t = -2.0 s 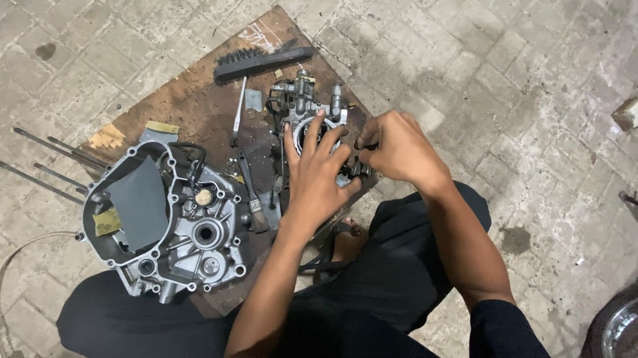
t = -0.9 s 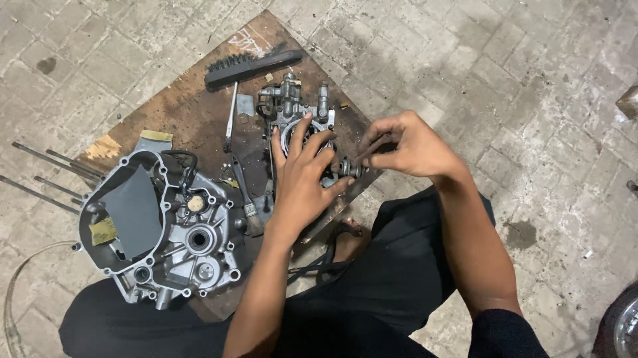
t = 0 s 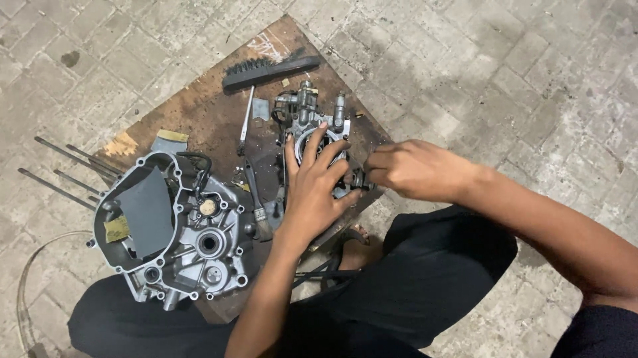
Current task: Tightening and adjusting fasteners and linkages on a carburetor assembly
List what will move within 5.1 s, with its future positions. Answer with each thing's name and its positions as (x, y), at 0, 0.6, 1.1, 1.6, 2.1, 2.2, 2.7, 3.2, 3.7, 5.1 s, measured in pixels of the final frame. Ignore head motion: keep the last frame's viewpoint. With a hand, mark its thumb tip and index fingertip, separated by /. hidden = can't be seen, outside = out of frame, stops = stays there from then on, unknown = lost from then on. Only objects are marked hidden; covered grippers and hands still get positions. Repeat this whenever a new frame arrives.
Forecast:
left hand: (358, 195)/(346, 182) (363, 194)/(346, 181) (366, 191)/(346, 179) (362, 190)/(348, 172) stops
right hand: (380, 173)/(387, 179) (373, 179)/(376, 180) (373, 171)/(368, 161) (369, 179)/(359, 150) (367, 178)/(363, 157) (372, 170)/(366, 153) (375, 165)/(363, 157) (369, 166)/(362, 159) (365, 164)/(363, 159) (364, 157)/(361, 157)

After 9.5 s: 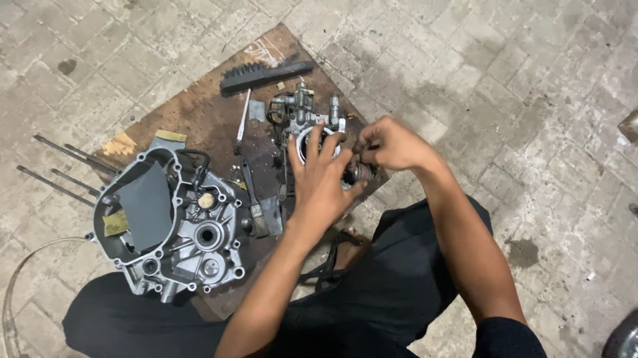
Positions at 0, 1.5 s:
small dark metal wrench: (363, 164) (381, 132)
right hand: (359, 158)/(359, 157) (388, 122)/(388, 109)

